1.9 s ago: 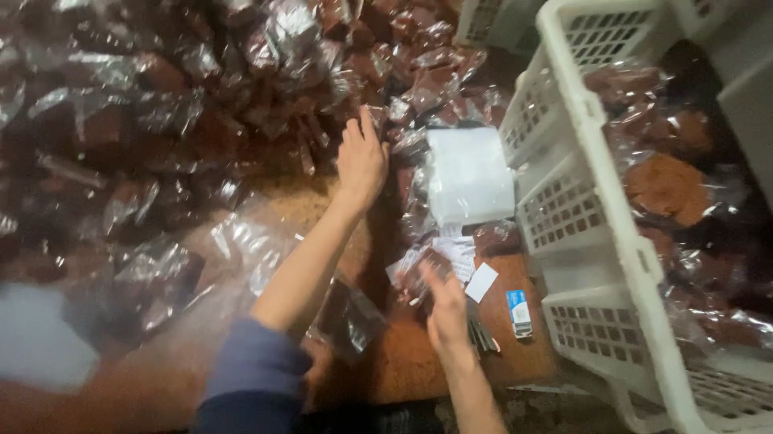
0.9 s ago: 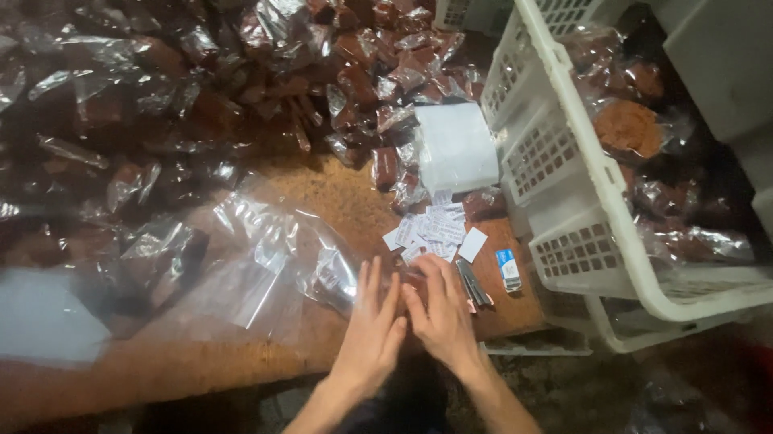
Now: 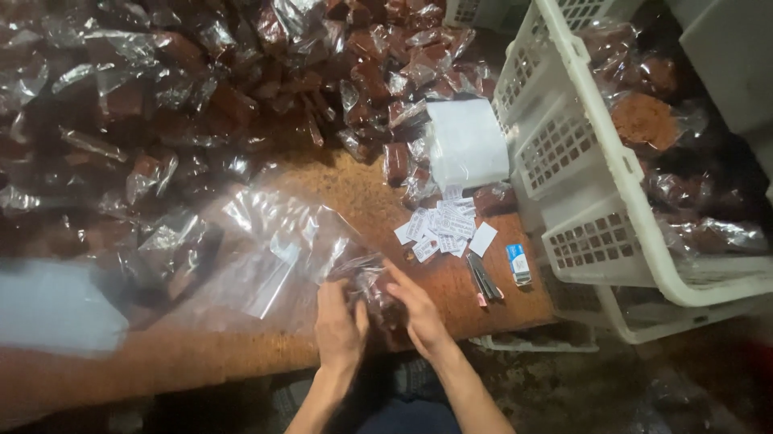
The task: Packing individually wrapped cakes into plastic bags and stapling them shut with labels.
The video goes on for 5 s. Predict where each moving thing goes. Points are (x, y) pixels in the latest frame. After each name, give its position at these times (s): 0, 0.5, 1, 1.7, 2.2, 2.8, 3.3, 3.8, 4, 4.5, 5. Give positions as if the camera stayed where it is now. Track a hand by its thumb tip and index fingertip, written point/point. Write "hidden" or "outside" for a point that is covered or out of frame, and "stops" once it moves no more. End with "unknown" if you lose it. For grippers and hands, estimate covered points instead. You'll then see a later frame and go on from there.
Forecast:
clear plastic bag: (314, 247) (329, 229) (323, 223) (339, 221) (332, 206) (332, 206) (327, 223) (319, 222) (323, 226) (326, 221) (347, 230)
wrapped brown cakes: (377, 295) (363, 262) (365, 253) hidden hidden hidden hidden hidden hidden hidden hidden
wrapped brown cakes: (396, 162) (396, 162) (396, 162) (398, 163) (431, 224) (418, 209) (398, 248) (379, 284) (375, 277) (367, 257) hidden
left hand: (356, 302)/(352, 287) (371, 306)/(365, 319) (365, 232)/(357, 202) (409, 153)/(401, 141) (387, 122)/(358, 114) (407, 211)/(414, 188) (382, 299)/(369, 256) (363, 302)/(355, 298) (363, 304)/(356, 315) (365, 300)/(358, 311) (391, 201)/(389, 197)
right hand: (386, 285)/(383, 261) (374, 280)/(385, 294) (374, 285)/(382, 267) (404, 279)/(401, 281) (433, 210)/(429, 209) (417, 200)/(420, 185) (418, 287)/(423, 260) (383, 281)/(384, 251) (386, 280)/(398, 261) (370, 286)/(359, 280) (485, 234)/(479, 206)

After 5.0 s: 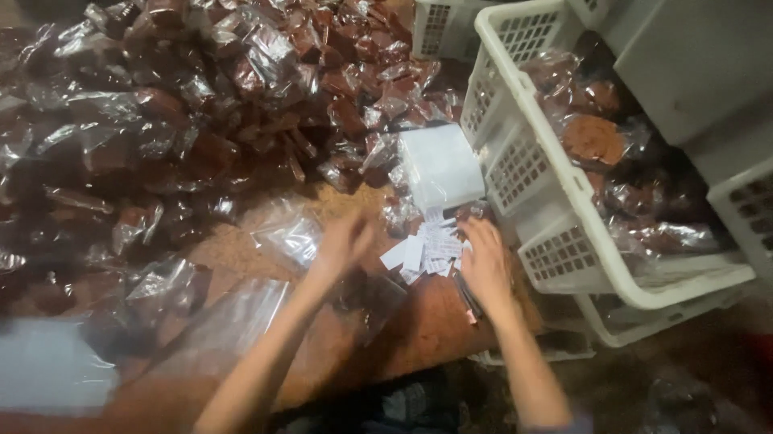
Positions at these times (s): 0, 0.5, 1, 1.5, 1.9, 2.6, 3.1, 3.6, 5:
wrapped brown cakes: (473, 217) (465, 207) (405, 226) (395, 329) (377, 310) (360, 289) (363, 296) hidden hidden
left hand: (374, 230)/(372, 226) (395, 182)/(386, 163) (405, 237)/(403, 215) (367, 325)/(366, 299) (368, 329)/(359, 329) (363, 330)/(355, 345) (397, 353)/(391, 348) (342, 283)/(342, 246) (361, 194)/(362, 193)
right hand: (468, 253)/(459, 227) (467, 212)/(468, 202) (414, 253)/(418, 217) (410, 336)/(401, 317) (377, 318)/(376, 289) (362, 307)/(366, 327) (375, 308)/(375, 312) (370, 289)/(379, 270) (422, 270)/(441, 267)

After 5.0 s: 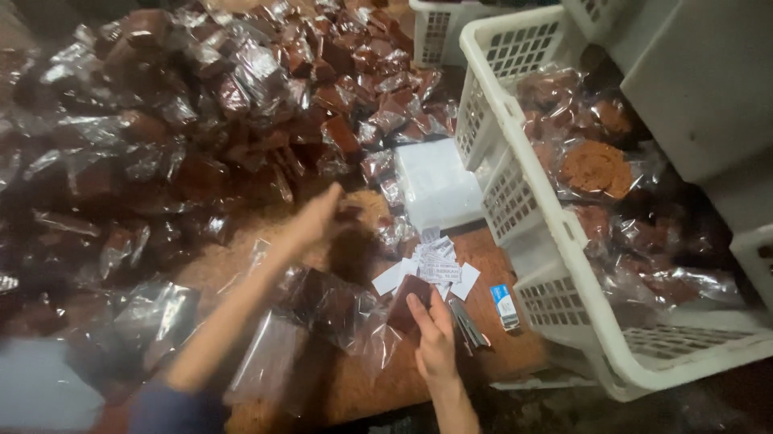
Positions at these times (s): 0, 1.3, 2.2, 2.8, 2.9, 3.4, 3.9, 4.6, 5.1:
clear plastic bag: (324, 304) (313, 302) (305, 307) (324, 321) (342, 321) (344, 317) (305, 318) (319, 324) (313, 334)
small white paper label: hidden hidden hidden hidden hidden hidden hidden (418, 274) (402, 333)
wrapped brown cakes: (409, 304) (372, 339) (357, 320) hidden hidden hidden hidden hidden hidden
left hand: (349, 215)/(350, 214) (367, 364)/(359, 370) (384, 363)/(366, 348) (376, 382)/(374, 363) (337, 338)/(346, 326) (342, 349)/(344, 289) (391, 372)/(369, 291) (437, 357)/(419, 318) (407, 332)/(406, 327)
right hand: (409, 299)/(435, 291) (373, 338)/(382, 314) (398, 337)/(378, 326) (389, 332)/(389, 325) (385, 331)/(388, 328) (373, 327)/(388, 329) (358, 324)/(381, 322) (400, 278)/(430, 290) (415, 348)/(412, 347)

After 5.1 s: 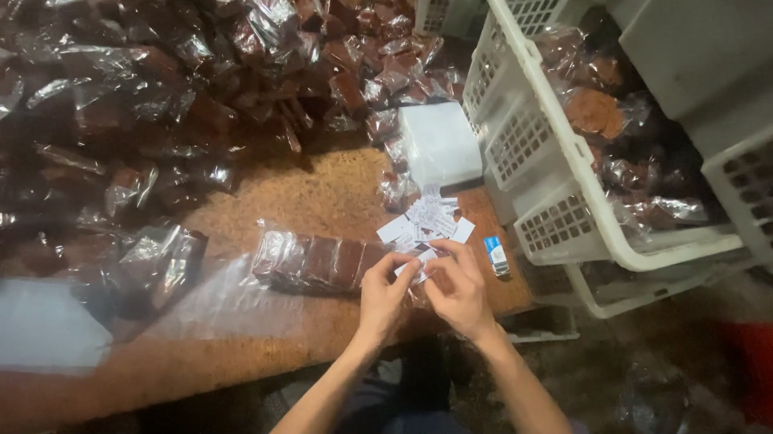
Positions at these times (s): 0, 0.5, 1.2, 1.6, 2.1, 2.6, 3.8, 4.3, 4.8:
clear plastic bag: (332, 265) (330, 262) (330, 264) (326, 263) (322, 261) (325, 266) (381, 253) (384, 272) (374, 278)
small white paper label: (417, 264) (451, 282) (420, 276) (380, 269) (355, 260) (356, 260) hidden hidden hidden
left hand: (421, 263)/(418, 261) (412, 301)/(412, 266) (421, 292)/(414, 246) (416, 301)/(405, 248) (410, 302)/(395, 267) (359, 264)/(342, 238) (355, 229)/(374, 235) (382, 267)/(391, 259) (355, 254)/(369, 263)
right hand: (429, 277)/(428, 274) (463, 283)/(467, 282) (424, 283)/(424, 275) (391, 276)/(390, 266) (387, 275)/(387, 287) (380, 265)/(389, 252) (407, 230)/(398, 228) (388, 271)/(379, 269) (377, 265)/(377, 263)

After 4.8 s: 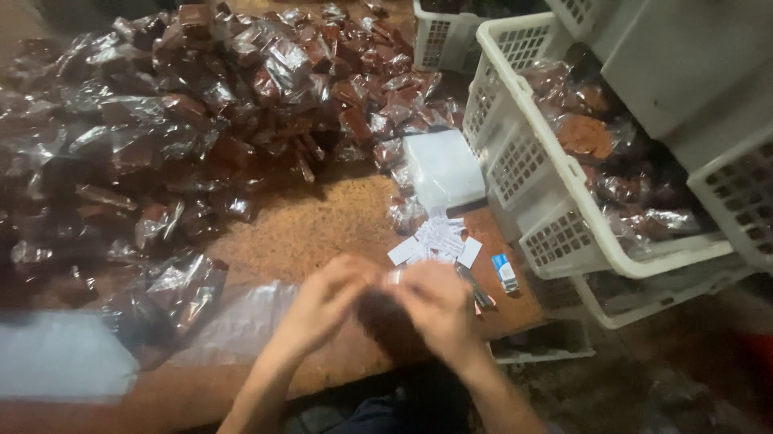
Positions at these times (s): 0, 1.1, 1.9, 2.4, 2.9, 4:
clear plastic bag: (386, 299) (363, 298) (366, 287) (391, 288) (404, 294) (395, 308)
metal stapler with pink end: (478, 293) (478, 293) (478, 293) (465, 290) (453, 268) (442, 270)
left hand: (368, 277)/(381, 285) (358, 295)/(337, 301) (368, 290)/(364, 279) (387, 281)/(381, 274) (413, 290)/(410, 286) (425, 289)/(422, 281)
right hand: (390, 286)/(390, 284) (361, 282)/(368, 297) (366, 275)/(377, 280) (458, 309)/(467, 299) (431, 250)/(413, 273) (483, 235)/(442, 271)

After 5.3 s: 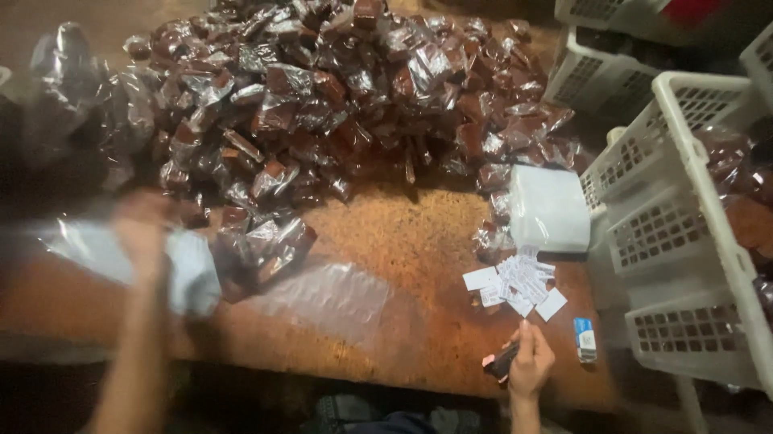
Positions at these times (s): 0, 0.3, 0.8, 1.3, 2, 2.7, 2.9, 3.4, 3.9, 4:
clear plastic bag: (232, 263) (231, 256) (235, 247) stops
clear plastic bag: (338, 304) (338, 304) (342, 299) (349, 298) (322, 292) stops
metal stapler with pink end: (502, 360) (497, 361) (501, 337) (504, 343) stops
wrapped brown cake: hidden hidden hidden hidden hidden hidden (411, 159) (455, 323) (458, 316) (458, 317)
left hand: (161, 194)/(164, 200) (282, 280)/(239, 244) (391, 339)/(385, 324) (382, 332)/(379, 315) (394, 50)/(366, 8) (444, 174)/(434, 149) (429, 172)/(424, 163) (430, 247)/(422, 227) (400, 198)/(390, 166) (403, 202)/(391, 178)
right hand: (525, 325)/(511, 341) (516, 321)/(509, 341) (487, 322)/(491, 321) (405, 318)/(405, 332) (438, 328)/(434, 333) (440, 327)/(437, 333) (440, 329)/(438, 334) (457, 300)/(454, 289) (450, 315)/(470, 288) (449, 314)/(475, 286)

